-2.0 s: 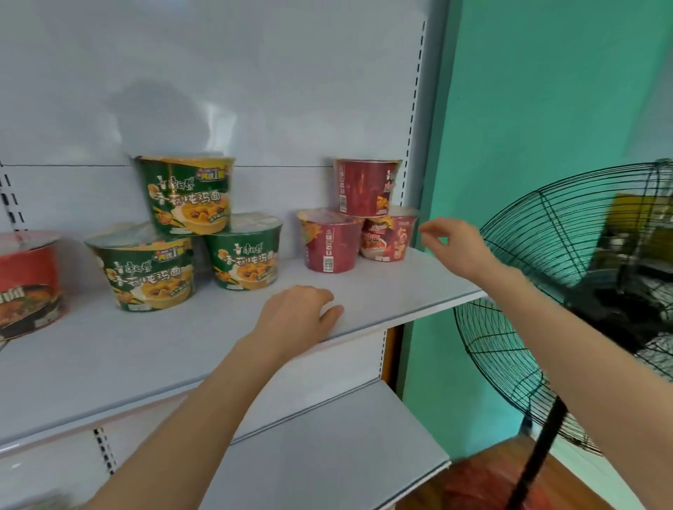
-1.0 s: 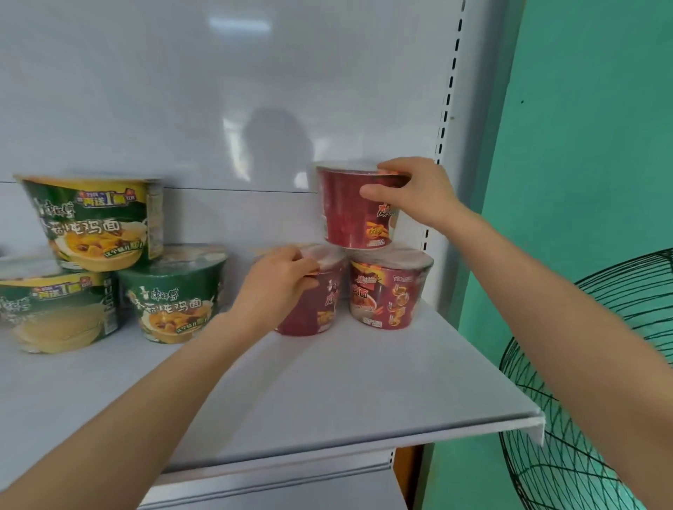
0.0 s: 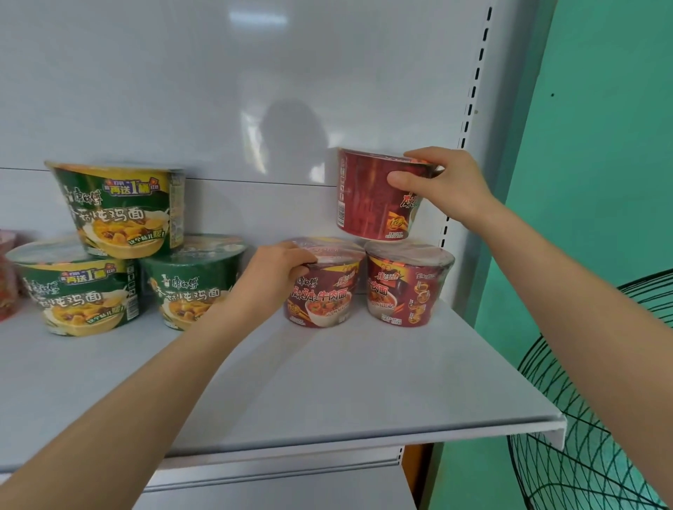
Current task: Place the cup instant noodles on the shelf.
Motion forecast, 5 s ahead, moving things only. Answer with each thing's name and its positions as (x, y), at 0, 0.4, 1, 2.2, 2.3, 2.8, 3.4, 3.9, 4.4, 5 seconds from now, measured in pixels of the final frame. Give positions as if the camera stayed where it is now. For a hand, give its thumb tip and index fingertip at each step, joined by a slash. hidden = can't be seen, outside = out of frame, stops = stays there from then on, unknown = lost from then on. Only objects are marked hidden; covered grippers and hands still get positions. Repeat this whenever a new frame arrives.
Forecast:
dark red instant noodle cup: (382, 196) (372, 189) (332, 186) (342, 194) (342, 193) (342, 191) (351, 208) (362, 204) (354, 189) (354, 177)
left hand: (300, 265)/(312, 256) (310, 264)/(316, 250) (347, 195)/(303, 166) (355, 204)/(315, 172) (354, 204)/(314, 172) (356, 203)/(314, 171) (378, 221)/(323, 184) (346, 221)/(321, 193) (373, 217)/(308, 177) (387, 224)/(307, 180)
right hand: (390, 170)/(400, 150) (384, 164)/(390, 148) (387, 223)/(395, 228) (438, 271)/(413, 262) (437, 272)/(413, 262) (426, 274)/(412, 262) (373, 166)/(380, 145) (402, 178)/(387, 160) (363, 153)/(378, 141) (362, 139)/(378, 131)

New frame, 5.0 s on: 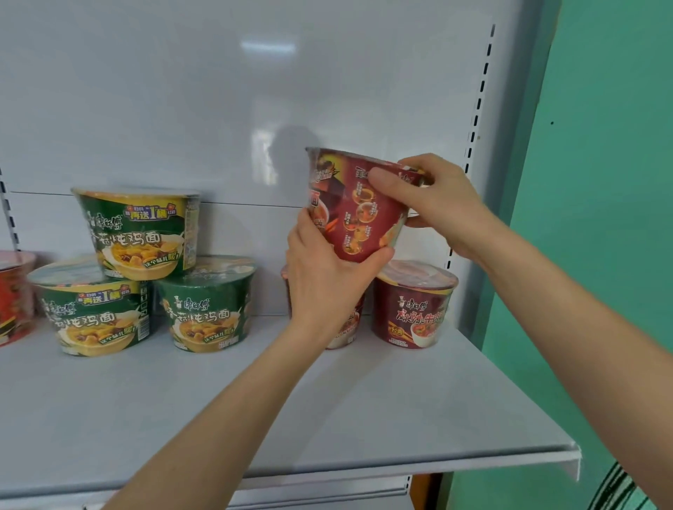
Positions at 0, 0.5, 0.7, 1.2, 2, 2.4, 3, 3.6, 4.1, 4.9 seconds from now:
dark red instant noodle cup: (363, 204) (357, 219) (355, 214) (385, 231) (375, 241) (374, 241) (375, 239) (375, 239) hidden hidden
left hand: (395, 249)/(318, 206) (385, 273)/(339, 240) (389, 263)/(323, 234) (398, 403)/(371, 378) (389, 404)/(380, 370) (388, 404)/(380, 370) (390, 401)/(370, 384) (349, 425)/(315, 440) outside unknown
right hand: (371, 170)/(386, 161) (414, 190)/(394, 161) (369, 177)/(379, 162) (404, 194)/(409, 184) (398, 212)/(394, 203) (396, 212)/(397, 197) (438, 200)/(435, 211) (367, 300)/(362, 296) outside unknown

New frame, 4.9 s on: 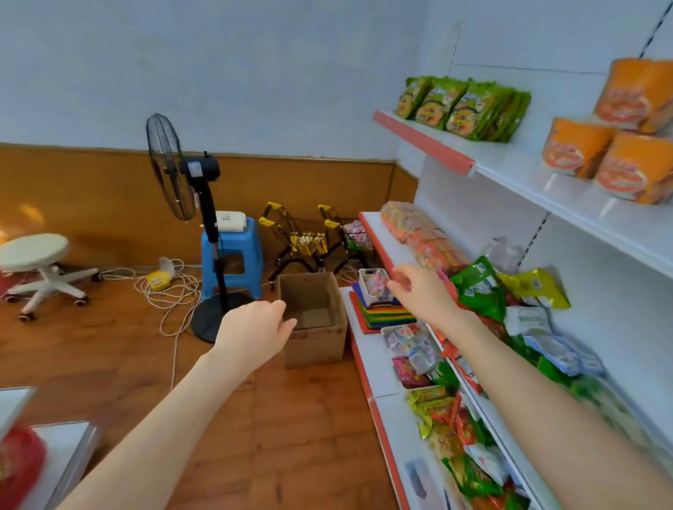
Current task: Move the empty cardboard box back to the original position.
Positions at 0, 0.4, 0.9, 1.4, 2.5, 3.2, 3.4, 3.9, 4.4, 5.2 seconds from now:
empty brown cardboard box: (311, 315) (311, 315) (311, 315) (311, 315) (303, 266) (304, 216) (308, 206) (307, 189) (294, 188) (356, 262)
left hand: (298, 309)/(286, 301) (301, 253)/(290, 255) (287, 252)/(280, 255) (290, 288)/(281, 288) (266, 252)/(261, 245) (260, 192)/(256, 184) (262, 180)/(257, 175) (257, 156)/(255, 152) (242, 139)/(244, 134) (312, 182)/(320, 175)
right hand: (389, 281)/(391, 274) (355, 226)/(357, 221) (332, 234)/(337, 232) (332, 272)/(337, 269) (332, 240)/(335, 235) (337, 185)/(341, 181) (341, 172)/(344, 167) (342, 150)/(346, 145) (337, 151)/(342, 149) (418, 229)/(433, 228)

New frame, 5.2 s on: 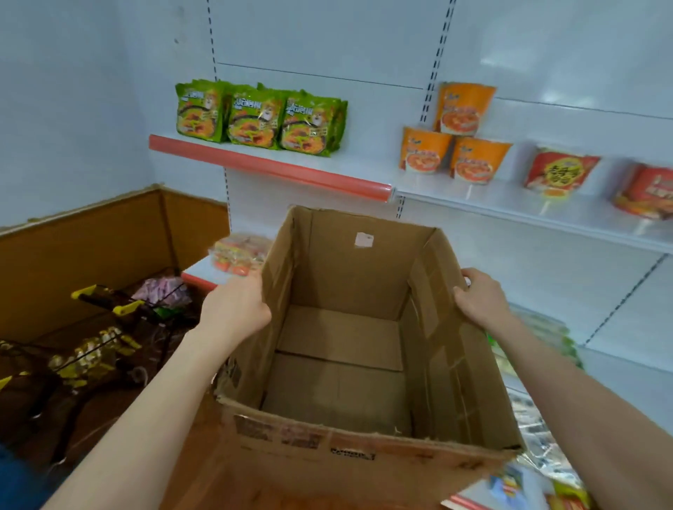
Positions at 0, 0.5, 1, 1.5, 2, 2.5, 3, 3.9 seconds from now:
empty brown cardboard box: (361, 352) (568, 415) outside hidden hidden hidden hidden hidden
left hand: (259, 299)/(256, 280) (477, 312)/(477, 296) outside unknown
right hand: (458, 285)/(455, 275) outside unknown

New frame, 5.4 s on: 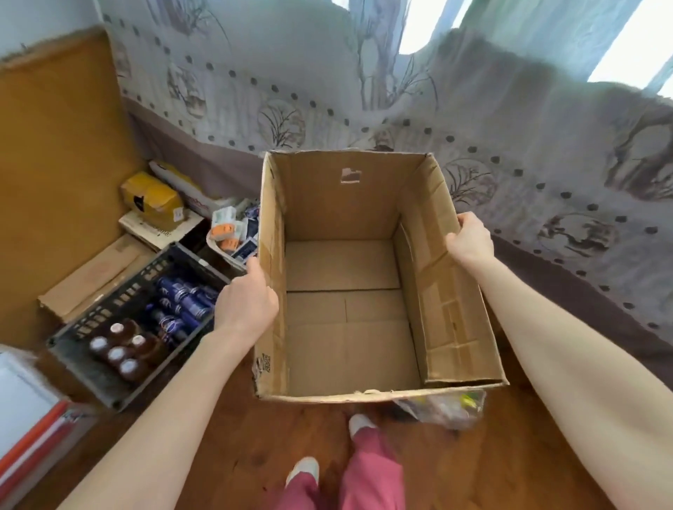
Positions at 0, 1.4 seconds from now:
empty brown cardboard box: (363, 279) (358, 234)
left hand: (263, 280)/(252, 254) (339, 264)/(315, 262)
right hand: (453, 234)/(455, 221) (380, 172)/(370, 160)

